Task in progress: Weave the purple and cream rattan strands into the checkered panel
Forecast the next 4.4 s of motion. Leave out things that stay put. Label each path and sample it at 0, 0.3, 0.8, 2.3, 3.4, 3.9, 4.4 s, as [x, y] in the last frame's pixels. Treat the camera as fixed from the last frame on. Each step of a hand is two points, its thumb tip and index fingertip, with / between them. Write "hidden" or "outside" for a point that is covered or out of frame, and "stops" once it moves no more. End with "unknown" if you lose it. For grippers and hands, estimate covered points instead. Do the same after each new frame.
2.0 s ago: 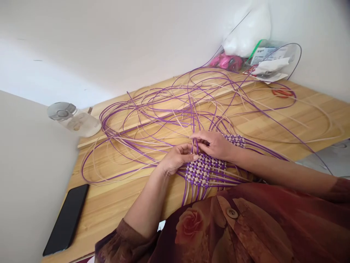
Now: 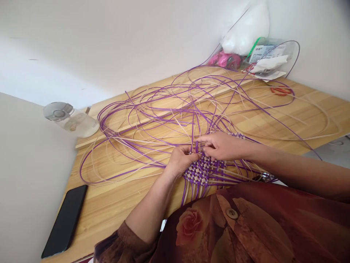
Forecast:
purple rattan strand: [197, 145] [198, 144] [197, 142] [203, 155] [207, 132] [209, 126] [211, 119]
right hand: [204, 153]/[194, 145] [204, 147]/[205, 150] [201, 138]/[197, 138] [206, 158]/[217, 165] [214, 110]/[215, 115] unknown

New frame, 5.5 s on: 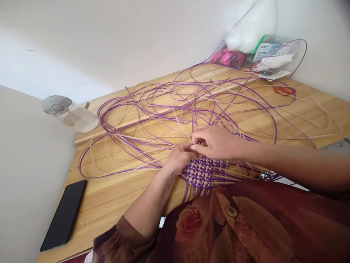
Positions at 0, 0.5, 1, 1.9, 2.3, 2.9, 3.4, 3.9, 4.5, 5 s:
purple rattan strand: [194, 144] [197, 142] [199, 140] [196, 137] [209, 129] [198, 151] [196, 151] [202, 170] stops
left hand: [206, 156]/[200, 154] [206, 155]/[198, 154] [206, 155]/[199, 156] [201, 153]/[197, 150] [202, 149]/[195, 155] [201, 151]/[195, 154] [199, 154]/[194, 155] [198, 152]/[192, 155] [200, 152]/[194, 157] [200, 153]/[196, 156]

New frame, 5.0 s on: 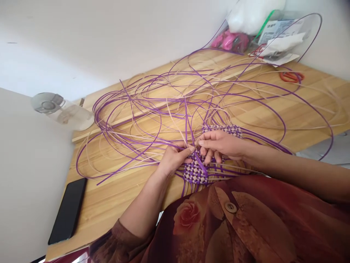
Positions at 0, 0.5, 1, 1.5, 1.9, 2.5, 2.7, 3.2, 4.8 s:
purple rattan strand: [201, 164] [209, 115] [219, 100] hidden hidden hidden hidden hidden hidden
cream rattan strand: hidden hidden hidden hidden [198, 134] [196, 133] [189, 133] [189, 143] [199, 130]
left hand: [198, 148]/[194, 152] [200, 149]/[194, 153] [196, 158]/[194, 154] [197, 160]/[194, 150] [197, 151]/[187, 149] [197, 152]/[190, 148] [197, 155]/[188, 152] [199, 151]/[193, 155] [197, 149]/[191, 152]
right hand: [197, 145]/[199, 147] [209, 98]/[213, 101] [225, 70]/[235, 71] [183, 152]/[185, 149] [203, 122]/[210, 127] [199, 120]/[192, 119] [199, 132]/[193, 133] [195, 159]/[186, 152] [217, 121]/[212, 116]

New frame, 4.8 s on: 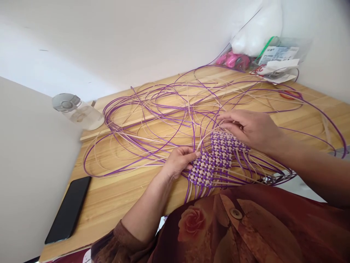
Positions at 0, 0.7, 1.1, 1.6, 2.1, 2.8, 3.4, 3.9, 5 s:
cream rattan strand: [206, 136] [194, 146] [195, 146] [196, 145] [196, 144] [199, 147] [201, 154] [198, 156] [198, 166]
right hand: [223, 128]/[218, 124] [196, 162]/[190, 149] unknown

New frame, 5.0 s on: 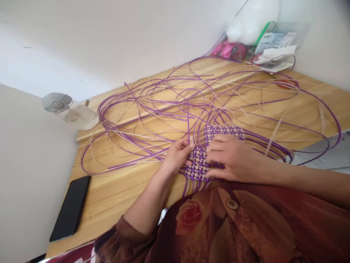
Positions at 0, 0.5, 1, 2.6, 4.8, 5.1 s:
cream rattan strand: [195, 159] [197, 137] [193, 148] stops
right hand: [209, 168]/[213, 163] [203, 138]/[197, 137] [195, 141]/[195, 144] unknown

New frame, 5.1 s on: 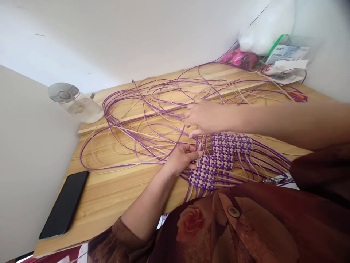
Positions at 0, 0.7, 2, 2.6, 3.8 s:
cream rattan strand: [199, 155] [199, 159] [200, 165] [199, 162] [200, 160]
left hand: [206, 153]/[200, 156] [206, 154]/[201, 150] [202, 147]/[195, 151] stops

